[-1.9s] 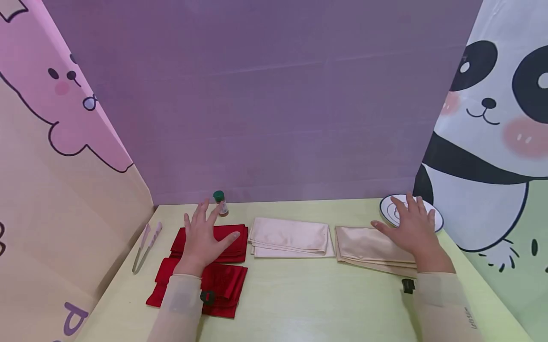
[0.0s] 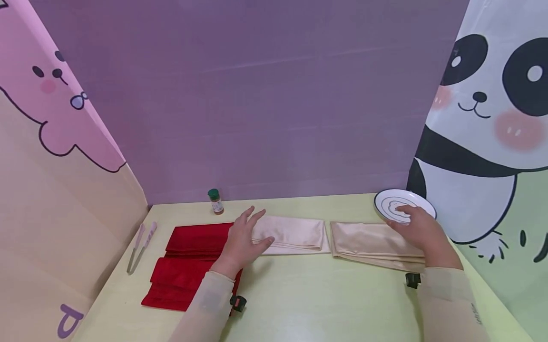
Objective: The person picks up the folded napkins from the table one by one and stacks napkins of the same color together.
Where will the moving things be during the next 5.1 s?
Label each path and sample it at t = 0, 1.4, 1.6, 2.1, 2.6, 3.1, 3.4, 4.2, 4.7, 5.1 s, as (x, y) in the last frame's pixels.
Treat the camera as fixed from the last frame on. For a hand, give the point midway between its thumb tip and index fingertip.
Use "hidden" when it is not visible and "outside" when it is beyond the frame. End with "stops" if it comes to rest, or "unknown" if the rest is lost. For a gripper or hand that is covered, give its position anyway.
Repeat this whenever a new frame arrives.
folded cream satin napkin: (375, 245) (375, 245) (375, 245) (380, 248) (381, 250) (383, 261) (385, 263) (387, 266) (384, 263) (384, 262)
left hand: (280, 222) (304, 228) (306, 229) (312, 235) (323, 239) (333, 243) (336, 242) (342, 238) (345, 241) (345, 244)
right hand: (398, 214) (418, 233) (420, 235) (420, 239) (419, 241) (419, 248) (419, 250) (421, 250) (418, 244) (419, 242)

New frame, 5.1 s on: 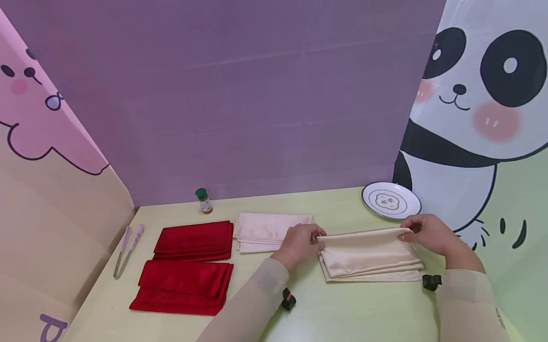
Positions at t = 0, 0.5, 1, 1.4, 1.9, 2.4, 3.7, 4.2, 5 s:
folded cream satin napkin: (370, 255) (370, 253) (368, 249) (367, 248) (367, 248) (366, 245) (362, 240) (361, 241) (352, 235)
left hand: (334, 238) (333, 237) (332, 230) (328, 236) (333, 237) (334, 236) (332, 232) (329, 232) (321, 227)
right hand: (405, 234) (405, 231) (403, 224) (408, 225) (402, 227) (399, 225) (398, 221) (396, 221) (392, 217)

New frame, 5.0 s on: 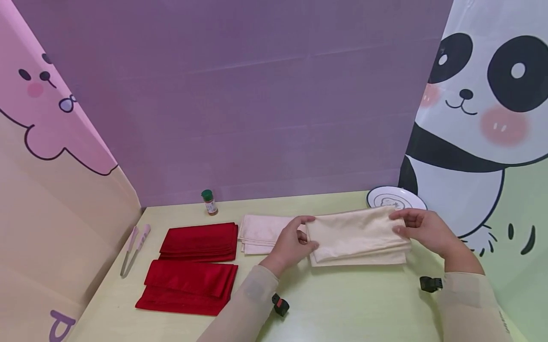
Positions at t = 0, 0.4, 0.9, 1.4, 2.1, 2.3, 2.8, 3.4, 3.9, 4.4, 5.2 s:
folded cream satin napkin: (357, 238) (349, 237) (344, 236) (337, 234) (323, 228) (316, 225) (304, 220) (296, 217) (291, 215) stops
left hand: (325, 230) (319, 227) (313, 226) (306, 225) (292, 220) (285, 218) (275, 213) (268, 213) (263, 211) stops
right hand: (397, 221) (390, 221) (385, 219) (378, 217) (363, 213) (357, 210) (347, 203) (338, 200) (334, 202) (332, 204) (329, 207)

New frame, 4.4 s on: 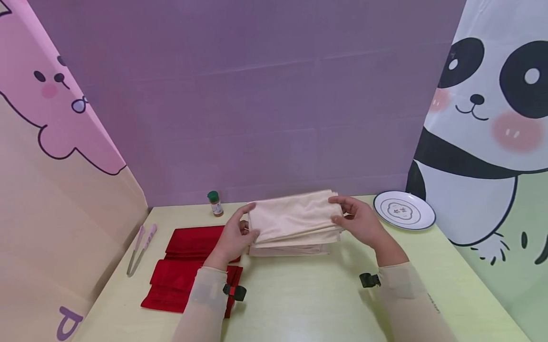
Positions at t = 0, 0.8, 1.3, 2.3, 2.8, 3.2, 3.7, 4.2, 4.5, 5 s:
folded cream satin napkin: (295, 220) (293, 221) (291, 224) (289, 232) stops
left hand: (269, 215) (267, 215) (268, 219) (267, 223) stops
right hand: (338, 208) (334, 210) (333, 212) (330, 224) (331, 225) (330, 227) (331, 228) (333, 231) stops

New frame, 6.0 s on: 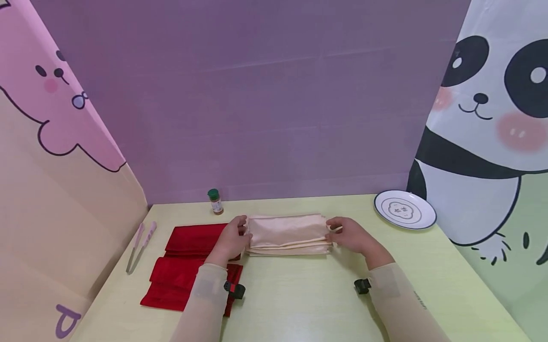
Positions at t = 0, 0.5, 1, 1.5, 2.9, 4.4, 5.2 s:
left hand: (262, 222) (263, 216) (258, 212) (242, 220) (195, 239) (174, 264) (173, 270)
right hand: (334, 228) (331, 216) (321, 213) (311, 214) (280, 234) (253, 259) (252, 263)

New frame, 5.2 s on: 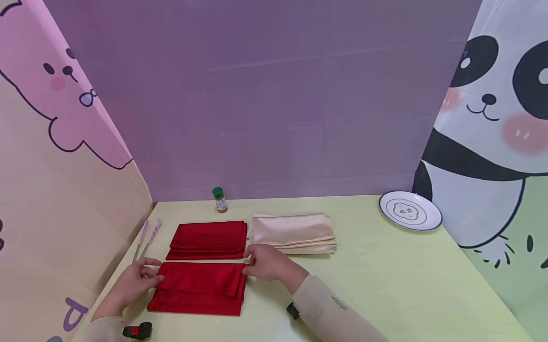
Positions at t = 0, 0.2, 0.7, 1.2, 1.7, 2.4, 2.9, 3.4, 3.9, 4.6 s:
folded red satin napkin: (200, 288) (200, 288) (200, 290) (200, 292) (200, 295) (202, 287) (203, 284) (204, 277) (205, 272) (206, 269)
left hand: (178, 267) (180, 265) (182, 264) (184, 268) (185, 271) (183, 265) (183, 264) (179, 262) (180, 260) (184, 256)
right hand: (256, 262) (255, 261) (255, 267) (255, 270) (256, 275) (254, 263) (254, 259) (253, 251) (254, 245) (251, 247)

